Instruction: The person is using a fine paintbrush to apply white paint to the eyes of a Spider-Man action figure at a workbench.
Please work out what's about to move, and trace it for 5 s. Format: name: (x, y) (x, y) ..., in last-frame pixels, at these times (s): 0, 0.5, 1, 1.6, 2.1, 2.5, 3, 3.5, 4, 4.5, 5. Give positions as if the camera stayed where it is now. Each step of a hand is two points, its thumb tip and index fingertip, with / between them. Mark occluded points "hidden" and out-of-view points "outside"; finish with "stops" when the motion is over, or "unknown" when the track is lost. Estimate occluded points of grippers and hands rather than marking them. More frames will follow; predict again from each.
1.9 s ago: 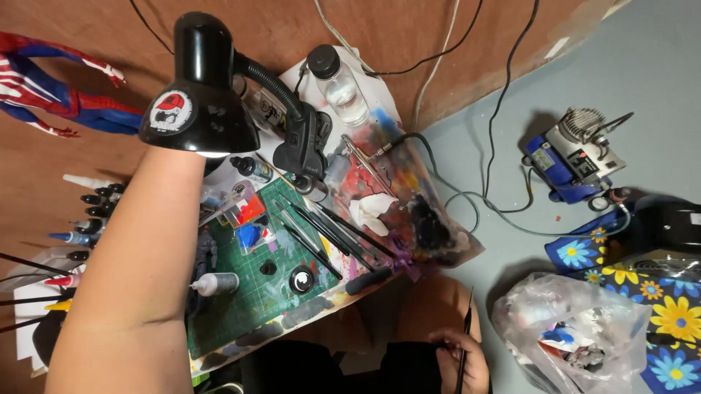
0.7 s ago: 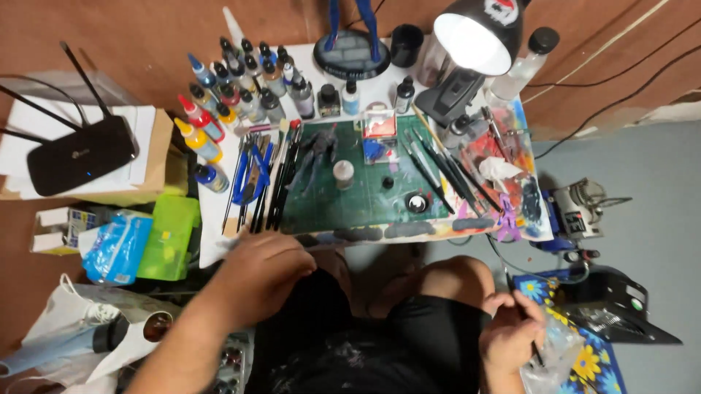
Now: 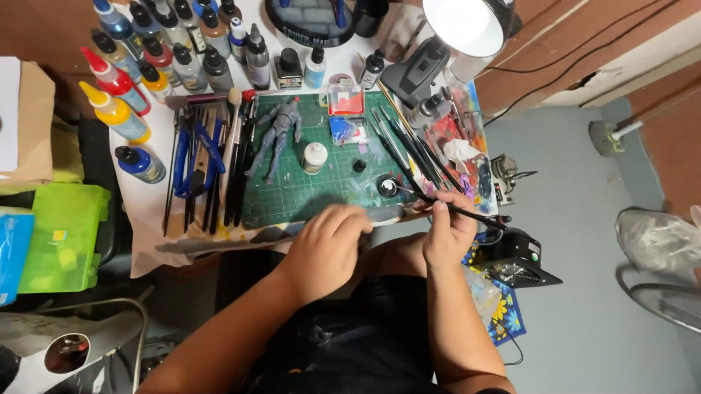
left hand: (357, 234)/(371, 229) (388, 205)/(392, 159) (388, 204)/(389, 161) (387, 205)/(389, 160) (388, 205)/(389, 160) (388, 205)/(389, 161) (389, 204)/(389, 161) (389, 206)/(390, 162) (402, 181)/(392, 179) outside outside
right hand: (440, 200)/(439, 197) (428, 199)/(428, 196) (424, 201)/(422, 198) (425, 198)/(423, 195) (423, 198)/(422, 194) (423, 198)/(420, 196) (425, 197)/(423, 194) (438, 191)/(433, 193) (430, 193)/(426, 195) (441, 195)/(438, 193) (438, 194)/(434, 192)

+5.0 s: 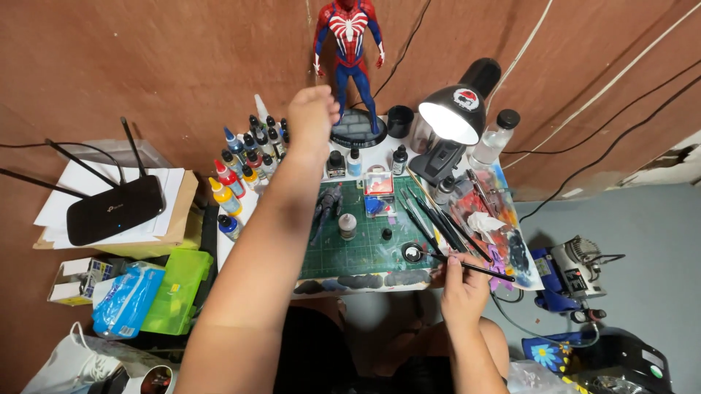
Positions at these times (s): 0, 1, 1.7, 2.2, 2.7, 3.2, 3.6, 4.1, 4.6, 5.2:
Spider-Man action figure: (350, 63) (350, 63) (351, 55) (354, 35) (344, 340) outside outside outside stops
fine black-handled paintbrush: (471, 267) (470, 270) (471, 271) (484, 277) outside outside outside outside outside outside
left hand: (324, 103)/(332, 90) (349, 85)/(349, 77) (347, 73)/(344, 57) (328, 81)/(333, 69) (338, 376)/(351, 337) outside outside outside outside outside
right hand: (455, 259)/(452, 258) (454, 264)/(453, 262) (455, 264)/(453, 262) (469, 269)/(465, 267) outside/(598, 379) outside outside outside outside outside

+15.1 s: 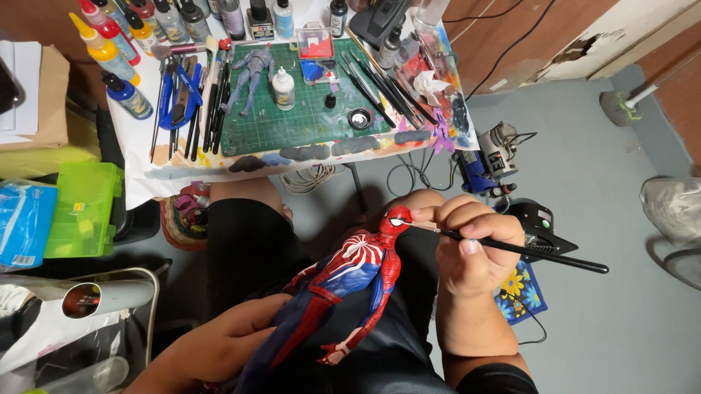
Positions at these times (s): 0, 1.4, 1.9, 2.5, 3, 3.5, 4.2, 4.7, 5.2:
Spider-Man action figure: (326, 293) (327, 292) (326, 291) (302, 260) (273, 203) (280, 196) (287, 173) (309, 169) (342, 199)
fine black-handled paintbrush: (508, 247) (506, 250) (506, 247) (501, 182) (407, 118) (400, 119) (373, 244) (375, 237) (430, 237)
left hand: (289, 328)/(316, 317) (292, 327)/(319, 315) (290, 327)/(316, 316) (281, 298)/(302, 284) (287, 238)/(294, 236) (297, 232)/(307, 233) (305, 194)/(300, 173) (333, 198)/(330, 182) (275, 245)/(246, 161)
right hand: (466, 241)/(470, 233) (458, 240)/(461, 234) (459, 239)/(460, 233) (472, 173)/(474, 167) (383, 119)/(381, 117) (378, 119)/(376, 119) (339, 235)/(358, 209) (342, 221)/(367, 211) (393, 235)/(413, 224)

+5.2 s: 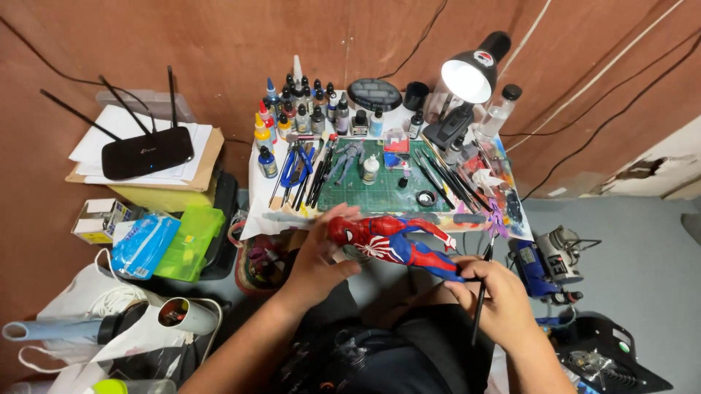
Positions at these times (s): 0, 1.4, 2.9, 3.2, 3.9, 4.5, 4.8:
Spider-Man action figure: (407, 250) (436, 264) stops
fine black-handled paintbrush: (481, 293) (439, 329) (413, 333) stops
left hand: (358, 266)/(346, 207) (398, 285)/(409, 243) (404, 294)/(408, 252) stops
right hand: (448, 287)/(465, 279) (421, 321)/(429, 312) (388, 313)/(401, 311) stops

